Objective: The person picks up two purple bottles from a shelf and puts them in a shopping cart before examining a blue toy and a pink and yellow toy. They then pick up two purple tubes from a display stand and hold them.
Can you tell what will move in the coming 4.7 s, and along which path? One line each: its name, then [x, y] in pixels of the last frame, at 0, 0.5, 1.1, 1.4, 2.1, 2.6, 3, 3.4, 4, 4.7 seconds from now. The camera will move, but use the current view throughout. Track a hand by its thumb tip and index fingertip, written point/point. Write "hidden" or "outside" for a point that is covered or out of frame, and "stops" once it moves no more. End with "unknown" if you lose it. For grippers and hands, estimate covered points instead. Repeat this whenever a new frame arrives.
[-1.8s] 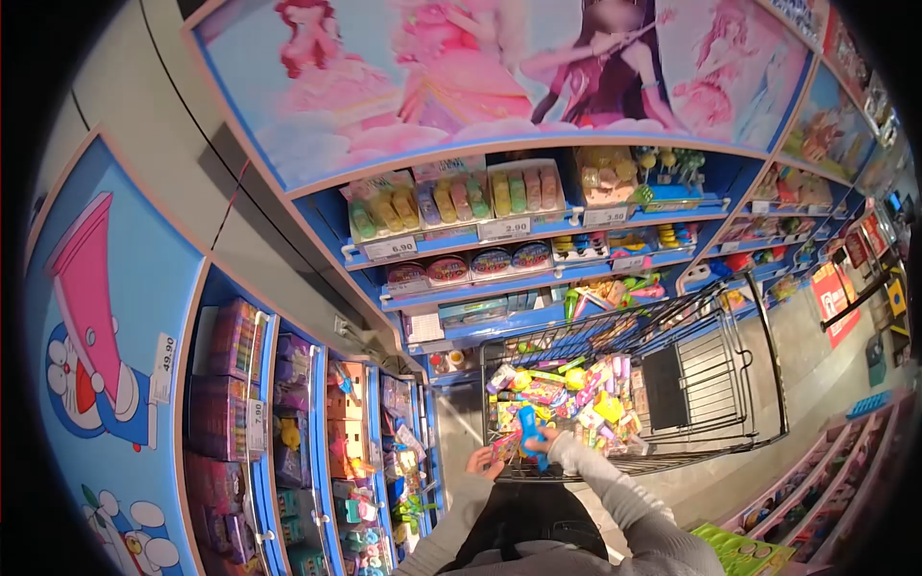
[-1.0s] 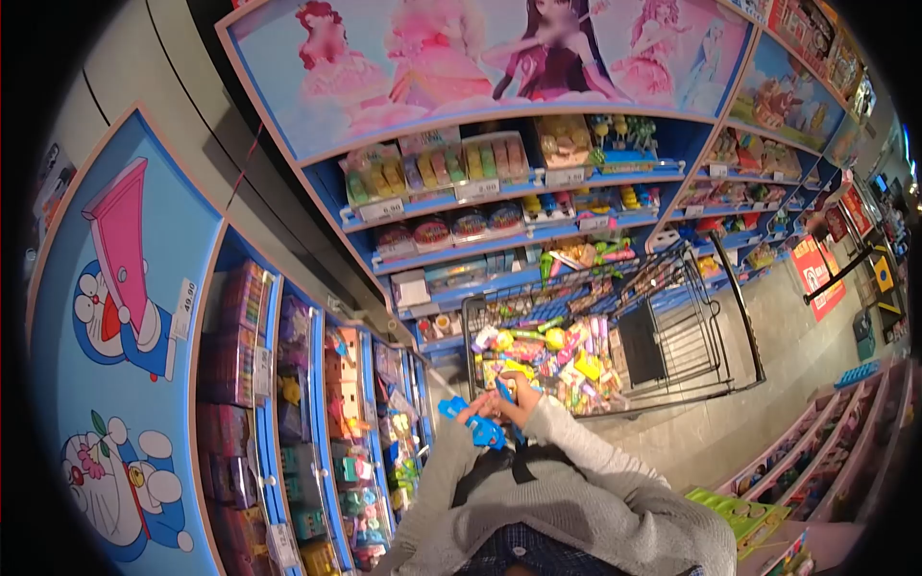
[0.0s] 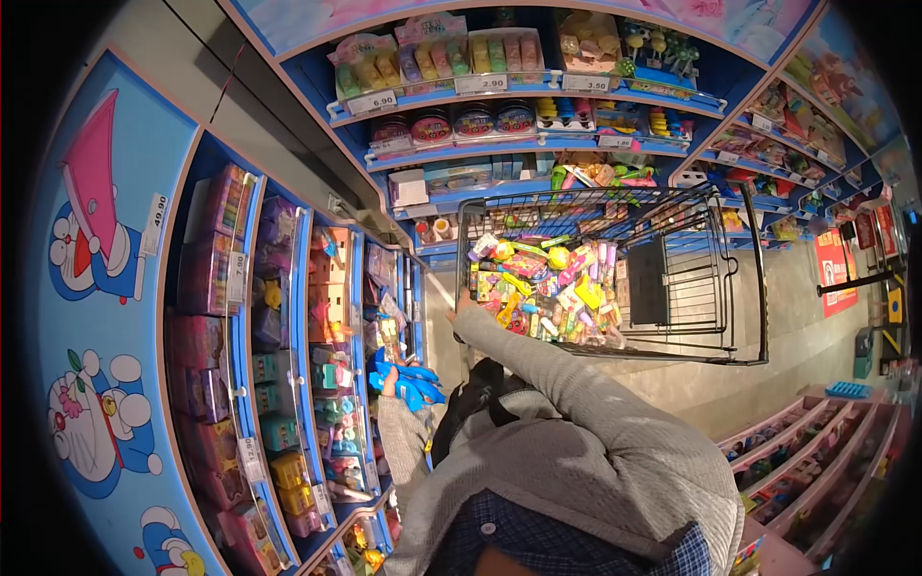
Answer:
black wire shopping cart: [608, 276] [623, 277] [673, 276] [698, 280] [715, 273] [722, 265] stops
blue plastic toy: hidden hidden hidden hidden hidden [588, 202] [632, 191] [653, 200] [677, 228] [630, 196]
blue plastic toy: [411, 383] [406, 382] [449, 352] [484, 349] [526, 280] [577, 191] [593, 195] [628, 194] [658, 228] [598, 218]
blue plastic toy: [403, 389] [400, 389] [442, 357] [478, 354] [521, 284] [571, 193] [586, 195] [621, 194] [650, 228] [593, 222]
left hand: [449, 410]/[457, 408] [464, 395]/[473, 395] [481, 373]/[490, 375] [503, 349]/[512, 350] [519, 259]/[528, 265] [576, 173]/[581, 184] [595, 171]/[604, 187] [643, 179]/[651, 195] [671, 215]/[672, 225] [616, 214]/[601, 195]
right hand: [449, 319]/[467, 294] [481, 316]/[483, 309] [567, 320]/[574, 308] [609, 320]/[615, 311] [654, 320]/[657, 307] [606, 210]/[606, 201] [648, 200]/[646, 197] [666, 198]/[663, 191] [690, 227]/[685, 217] [642, 180]/[635, 165]

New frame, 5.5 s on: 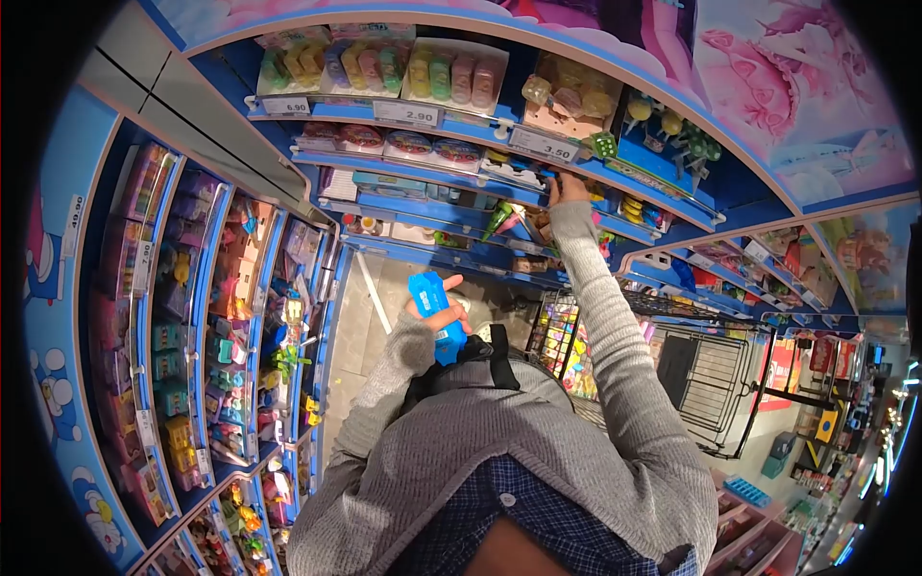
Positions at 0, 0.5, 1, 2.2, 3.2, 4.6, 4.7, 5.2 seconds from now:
blue plastic toy: [439, 314] [451, 308] [475, 303] [559, 189] [535, 182] [557, 182] [555, 181] [549, 179]
blue plastic toy: [434, 318] [444, 313] [458, 309] [451, 307] [447, 306] stops
left hand: [458, 311]/[456, 281] [465, 303]/[467, 277] [480, 292]/[487, 277] [465, 282]/[475, 271] stops
right hand: [553, 179]/[560, 173] [543, 173]/[554, 167] [532, 206]/[541, 205] [562, 192]/[559, 179] [535, 202]/[527, 189] [556, 178]/[557, 175] [551, 175]/[557, 173] [546, 174]/[552, 171]

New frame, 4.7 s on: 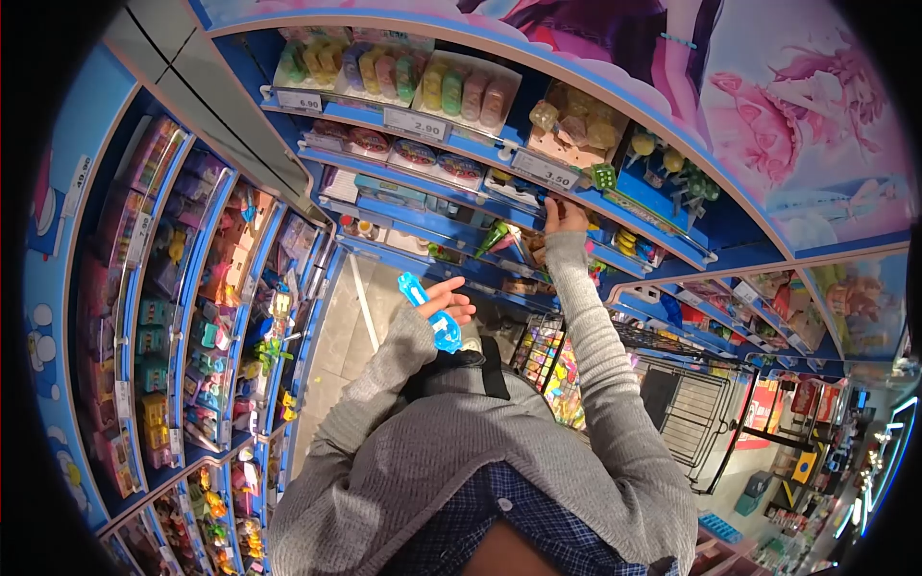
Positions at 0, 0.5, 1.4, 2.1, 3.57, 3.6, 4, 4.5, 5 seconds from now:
blue plastic toy: [432, 312] [433, 314] [434, 316] [427, 310] [552, 212] [552, 212] [540, 205] stops
left hand: [447, 293]/[458, 281] [448, 298]/[460, 283] [450, 306]/[461, 287] [407, 282]/[430, 264] [521, 234]/[522, 199] [521, 234]/[522, 200] [519, 236]/[521, 204] [522, 241]/[518, 207] [515, 237]/[532, 203]
right hand: [550, 200]/[555, 199] [545, 198]/[551, 197] [554, 198]/[557, 193] [464, 313]/[463, 319] [568, 229]/[570, 218] [568, 227]/[570, 216] [549, 216]/[554, 206] [542, 214]/[556, 211] [578, 338]/[580, 335]

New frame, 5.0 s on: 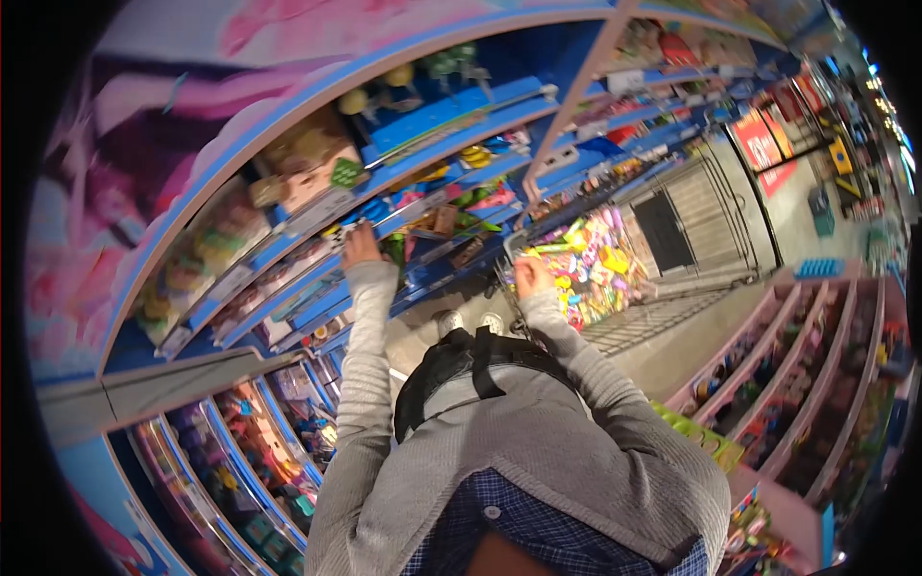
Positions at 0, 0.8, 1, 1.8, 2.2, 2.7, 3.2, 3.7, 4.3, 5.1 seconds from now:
pink and yellow toy box: hidden hidden [561, 319] [501, 329] [498, 339] [472, 315] [429, 316] [381, 393] [418, 434] [532, 459]
green and yellow toy box: hidden hidden hidden hidden hidden [551, 282] [522, 285] [382, 354] [404, 400] [522, 440]
left hand: [382, 256]/[364, 221] [412, 316]/[407, 295] [435, 325]/[433, 307] [481, 324]/[477, 306] [481, 342]/[473, 318] [470, 341]/[445, 294] [407, 329]/[390, 291] [354, 384]/[352, 347] [396, 422]/[389, 393] [513, 447]/[506, 426]
right hand: [519, 268]/[519, 263] [547, 336]/[549, 326] [556, 309]/[562, 304] [552, 297]/[549, 289] [535, 302]/[530, 303] [561, 279]/[556, 283] [542, 277]/[542, 261] [404, 338]/[398, 328] [422, 384]/[413, 367] [542, 455]/[531, 432]

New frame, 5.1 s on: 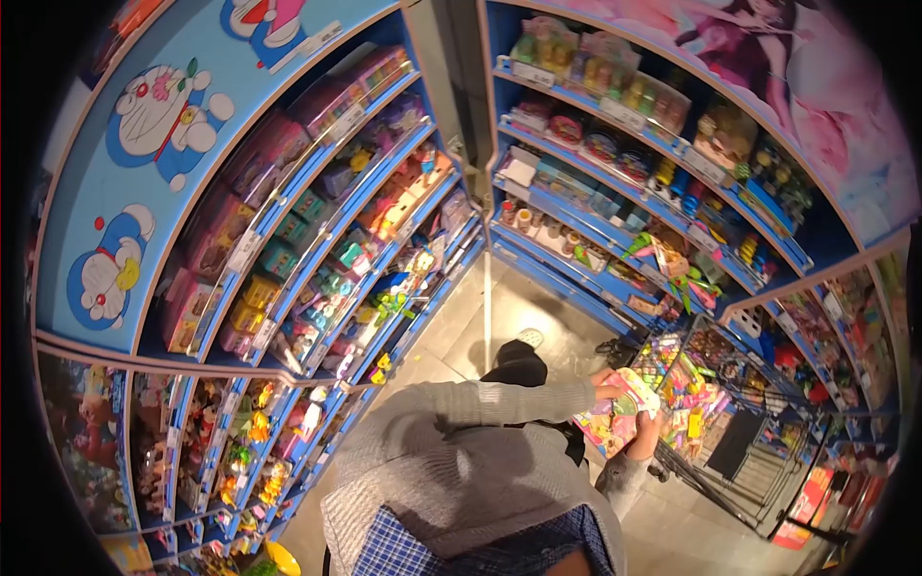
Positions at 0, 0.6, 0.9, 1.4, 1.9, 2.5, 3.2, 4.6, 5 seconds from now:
black wire shopping cart: [716, 425] [716, 425] [716, 425] [716, 425] [716, 425] [716, 425] [716, 425] [737, 463] [746, 455]
pink and yellow toy box: [615, 418] [603, 425] [562, 382] [584, 439] [644, 543] [715, 550] outside [783, 535] [821, 481]
green and yellow toy box: [632, 395] [623, 406] [581, 361] [606, 428] hidden hidden hidden hidden hidden
left hand: [619, 394]/[620, 382] [612, 417]/[612, 388] [562, 374]/[569, 361] [590, 431]/[598, 415] [655, 541]/[660, 524] [726, 551]/[726, 535] [789, 511]/[792, 491] [766, 506]/[764, 505] [752, 509]/[751, 508]
right hand: [644, 412]/[649, 394] [627, 433]/[639, 414] [586, 400]/[602, 384] [592, 462]/[610, 448] [638, 561]/[656, 551] [713, 558]/[723, 551] outside [787, 538]/[790, 527] [824, 484]/[827, 471]

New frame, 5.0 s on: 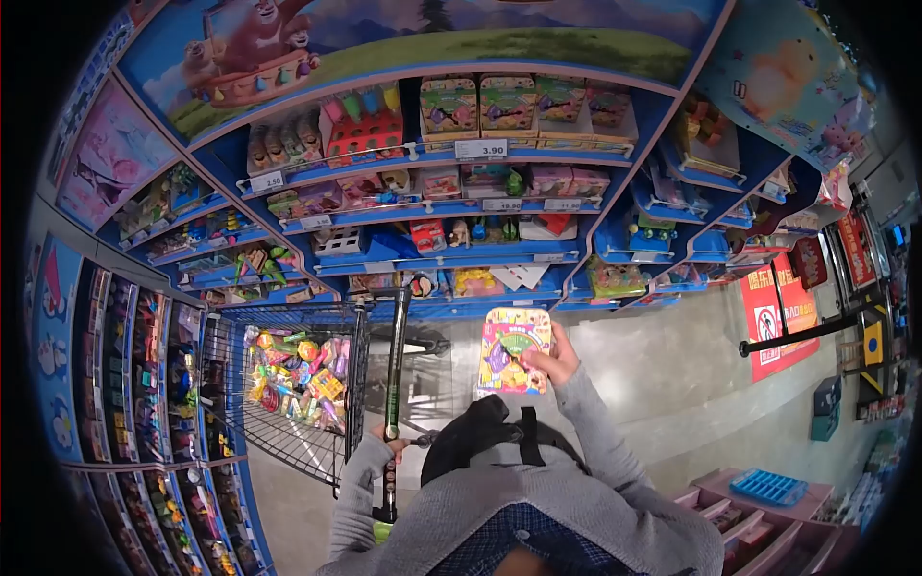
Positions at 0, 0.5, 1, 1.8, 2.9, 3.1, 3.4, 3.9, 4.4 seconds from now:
black wire shopping cart: [310, 382] [314, 349] [343, 265] stops
pink and yellow toy box: [514, 351] [509, 299] [564, 208] [586, 121] [601, 116] hidden hidden hidden hidden
green and yellow toy box: hidden [506, 269] [511, 224] [502, 219] [493, 229] [497, 226] [521, 205] [620, 105] [612, 118]
left hand: [407, 441]/[398, 441] [411, 354]/[404, 342] [488, 225]/[492, 217] [476, 216]/[482, 212] [469, 224]/[477, 221] [474, 221]/[482, 218] [501, 215]/[504, 206] [505, 231]/[508, 221] [503, 235]/[507, 226]
right hand: [529, 353]/[537, 323] [521, 300]/[531, 261] [583, 203]/[575, 199] [606, 120]/[615, 107] [611, 84]/[601, 83] [585, 93]/[588, 91] [527, 180]/[517, 165] [647, 119]/[642, 106] [623, 108]/[622, 99]

